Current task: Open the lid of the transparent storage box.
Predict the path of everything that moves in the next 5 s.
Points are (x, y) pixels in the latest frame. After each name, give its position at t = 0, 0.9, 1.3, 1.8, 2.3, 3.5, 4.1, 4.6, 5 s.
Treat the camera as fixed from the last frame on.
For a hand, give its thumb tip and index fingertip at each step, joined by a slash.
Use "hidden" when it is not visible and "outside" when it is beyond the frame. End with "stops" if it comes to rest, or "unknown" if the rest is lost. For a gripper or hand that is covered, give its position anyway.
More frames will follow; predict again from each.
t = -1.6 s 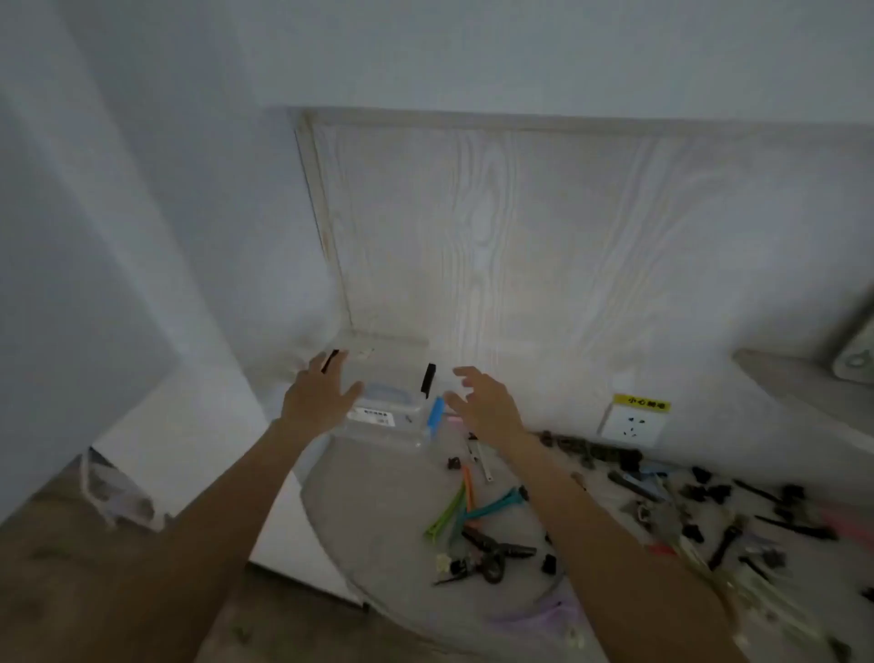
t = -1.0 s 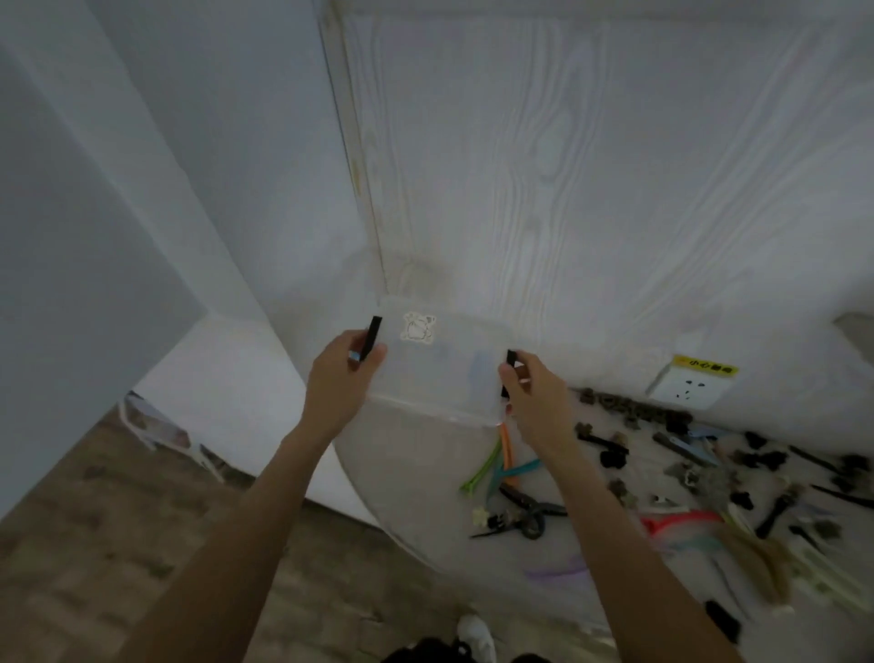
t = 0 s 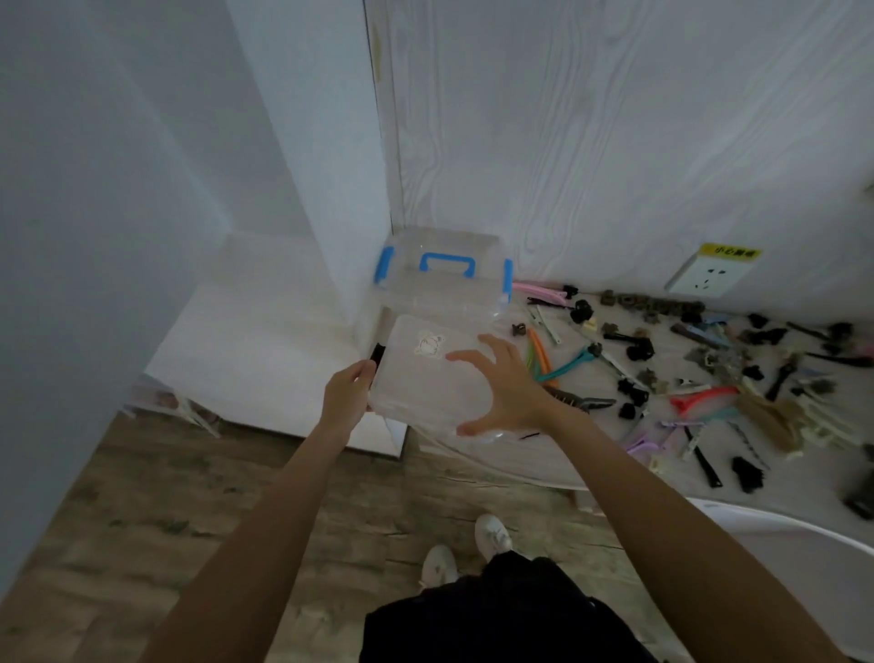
clear box with black latches: (432, 380) (403, 390) (408, 389) (439, 379) (453, 383) stops
clear lid with white sticker: (437, 369) (535, 383) hidden hidden hidden hidden hidden hidden hidden
clear lid with blue handle: (445, 265) (445, 265) (445, 265) (445, 265) (445, 265) (471, 272) (464, 231) (461, 249) (461, 249)
clear box with blue latches: (444, 284) (444, 284) (444, 284) (444, 284) (444, 284) (470, 301) (461, 299) (449, 290) (449, 290)
left hand: (368, 362)/(381, 371) (381, 413)/(390, 412) (392, 413)/(400, 410) (426, 414)/(435, 410) (415, 314)/(400, 286) (437, 295)/(416, 281) (423, 299)/(394, 285) (429, 315)/(419, 308) (431, 301)/(420, 287)
right hand: (452, 428)/(448, 352) (520, 433)/(524, 361) (479, 398)/(482, 367) (521, 398)/(515, 383) (495, 281)/(514, 268) (521, 266)/(524, 257) (515, 213)/(516, 212) (503, 293)/(520, 265) (526, 299)/(537, 265)

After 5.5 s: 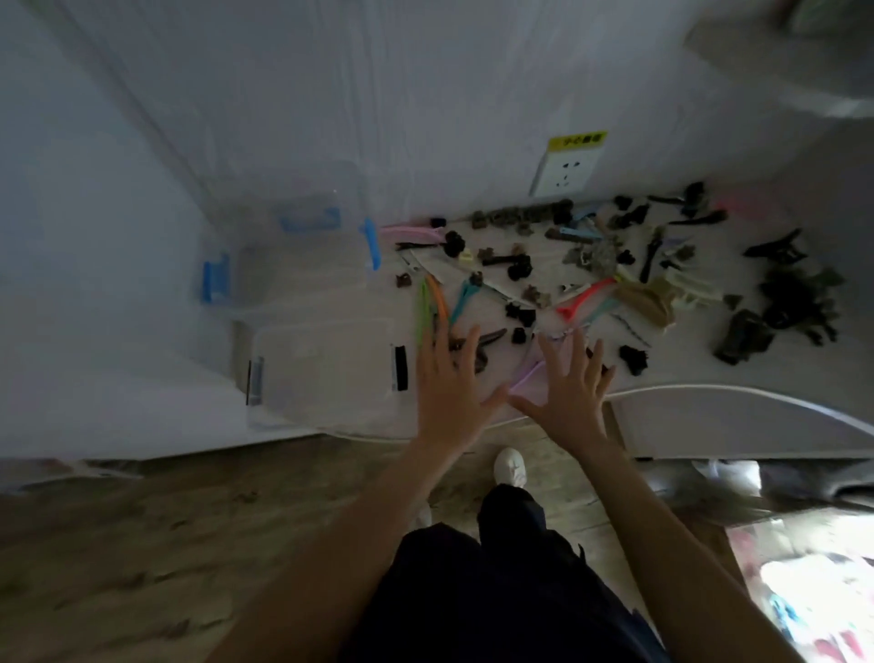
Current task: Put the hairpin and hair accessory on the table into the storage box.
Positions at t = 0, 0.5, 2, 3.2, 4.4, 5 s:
dark brown slotted claw clip: (475, 346) (475, 346) (334, 330) (317, 282) (343, 270) (343, 270)
large tan claw clip: (645, 299) (645, 299) (475, 274) (329, 277) (284, 279) (284, 279)
silver metal claw clip: (595, 256) (595, 256) (595, 256) (595, 256) (602, 266) (611, 220)
cream rectangular claw clip: (694, 287) (694, 287) (694, 287) (694, 287) hidden (646, 259)
left hand: (509, 381)/(472, 327) (556, 335)/(503, 298) (368, 328)/(355, 299) (282, 246)/(283, 232) (614, 270)/(601, 251) (604, 219)/(603, 216)
right hand: (504, 394)/(542, 335) (588, 339)/(613, 301) (474, 278)/(481, 257) (311, 236)/(331, 225) (674, 278)/(672, 260) (666, 249)/(668, 239)

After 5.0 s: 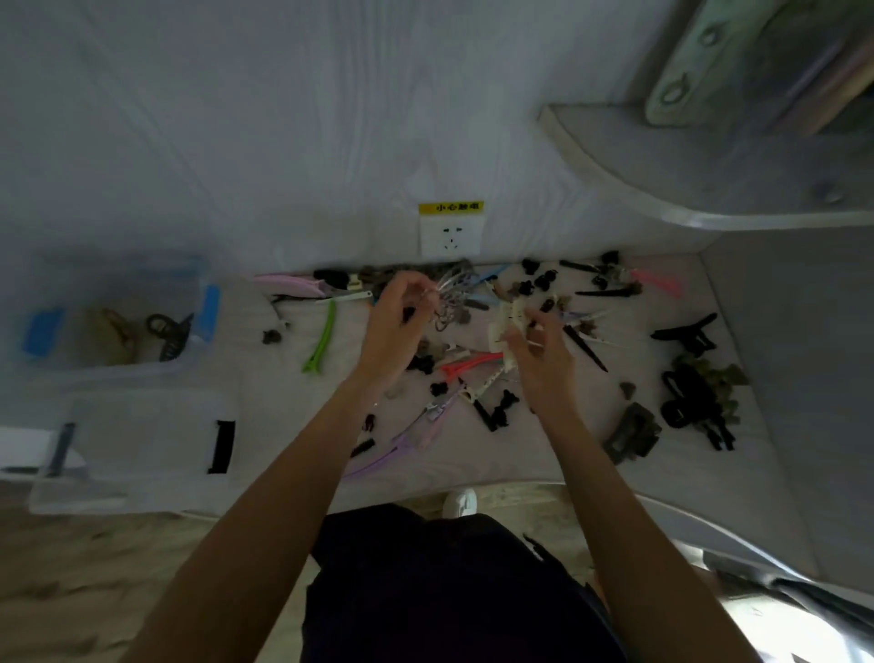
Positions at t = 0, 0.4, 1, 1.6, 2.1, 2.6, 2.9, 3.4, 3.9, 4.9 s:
silver metal claw clip: (451, 291) (135, 305) (110, 332) (122, 338) (122, 338) (122, 338) (122, 338) (122, 338) (122, 338) hidden
cream rectangular claw clip: (509, 328) (347, 325) (167, 325) (158, 351) (158, 351) (158, 351) (158, 351) (158, 351) (158, 351) hidden
small black claw clip: (332, 278) (332, 278) (332, 278) (332, 278) (332, 278) (352, 296) (403, 302) (483, 354) (383, 322) hidden
dark olive rectangular claw clip: (632, 433) (632, 433) (632, 433) (632, 433) (632, 433) (632, 433) (632, 433) (619, 419) (485, 348) (149, 335)
left hand: (434, 293)/(435, 290) (139, 294)/(137, 284) (95, 322)/(99, 312) (286, 305)/(291, 272) (312, 307)/(330, 291) (357, 302)/(353, 283) (408, 303)/(408, 286) (491, 362)/(488, 343) (384, 327)/(383, 310) (52, 292)/(92, 292)
right hand: (512, 327)/(524, 311) (341, 318)/(345, 309) (124, 277)/(149, 277) (375, 336)/(383, 312) (390, 338)/(400, 320) (456, 350)/(459, 333) (519, 362)/(523, 343) (601, 425)/(638, 403) (464, 368)/(498, 326) (171, 312)/(172, 287)

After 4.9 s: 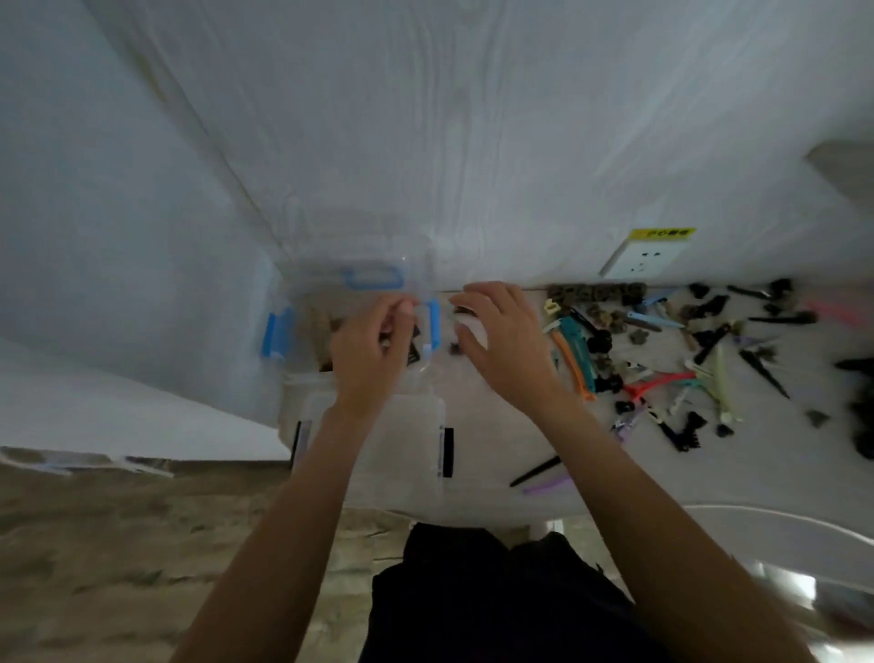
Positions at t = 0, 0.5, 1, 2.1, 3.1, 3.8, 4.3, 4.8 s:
large black looped claw clip: (864, 417) (864, 417) outside outside (345, 319) (374, 329) (366, 330) (340, 330)
olive scalloped claw clip: outside outside outside outside (462, 293) (401, 339) stops
left hand: (402, 301)/(411, 302) (734, 399)/(739, 373) outside outside (359, 324)/(336, 300) (374, 331)/(370, 301) (376, 349)/(373, 315) (409, 314)/(414, 307)
right hand: (461, 325)/(459, 302) (856, 464)/(848, 436) outside outside (433, 314)/(459, 274) (410, 317)/(402, 303) (415, 339)/(410, 326) (451, 332)/(443, 312)

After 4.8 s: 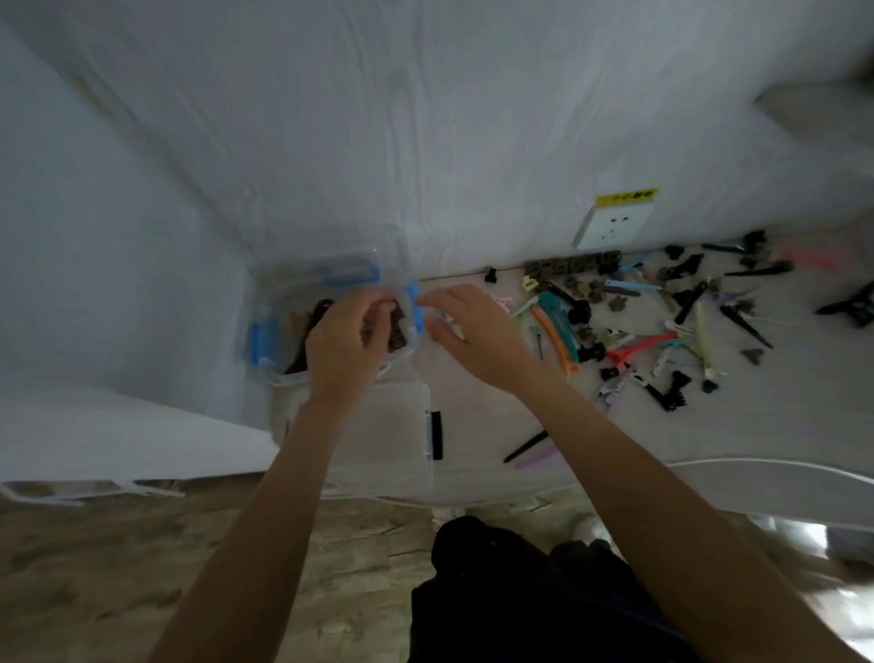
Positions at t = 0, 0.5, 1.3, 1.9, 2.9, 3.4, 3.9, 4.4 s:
long black slotted claw clip: (852, 305) (852, 305) (794, 346) (809, 366) (364, 305) (379, 296) stops
long purple hair clip: (538, 458) (538, 458) (538, 458) (538, 458) (538, 458) (538, 458) (554, 442) (511, 433)
left hand: (383, 301)/(388, 294) (748, 337)/(749, 310) (737, 357)/(744, 314) (736, 351)/(726, 338) (372, 369)/(365, 364) (458, 350)/(454, 327) (522, 347)/(512, 319) (515, 355)/(521, 338)
right hand: (427, 314)/(418, 296) (860, 370)/(843, 349) (822, 365)/(828, 321) (839, 363)/(843, 352) (371, 306)/(365, 292) (539, 350)/(527, 333) (589, 450)/(590, 435) (550, 441)/(544, 433)

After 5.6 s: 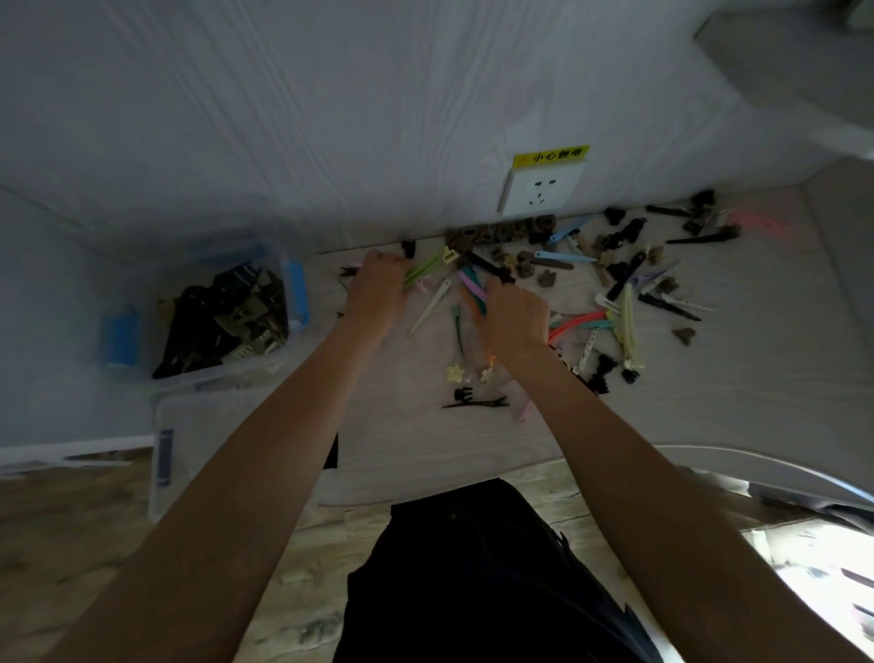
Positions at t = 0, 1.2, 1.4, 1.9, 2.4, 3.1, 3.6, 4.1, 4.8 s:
long green hair clip: (425, 268) (440, 287) (445, 280) (272, 408) (269, 473) stops
long pink hair clip: hidden (437, 302) (448, 294) (293, 398) (268, 426) (252, 423) (242, 422) stops
long purple hair clip: (472, 286) (520, 280) (526, 281) (418, 319) (250, 416) (280, 435) stops
long teal hair clip: (472, 280) (507, 289) (514, 285) (421, 321) (272, 415) (257, 439) (248, 454) stops
long orange hair clip: hidden (505, 334) (519, 338) (433, 371) (252, 416) (278, 446) stops
thin black hair clip: (475, 403) (475, 403) (475, 403) (475, 403) (475, 403) (475, 403) (488, 407) (445, 338) (479, 335)
left hand: (413, 279)/(409, 267) (426, 305)/(414, 306) (430, 309)/(426, 306) (270, 426)/(269, 410) (196, 452)/(193, 421) (251, 430)/(238, 399) (480, 413)/(489, 387) (451, 344)/(442, 334) (484, 342)/(467, 330)
right hand: (474, 291)/(495, 294) (501, 300)/(515, 310) (512, 300)/(520, 316) (414, 358)/(403, 347) (265, 432)/(261, 410) (454, 411)/(443, 391) (535, 422)/(525, 413) (566, 387)/(549, 377) (547, 375)/(540, 372)

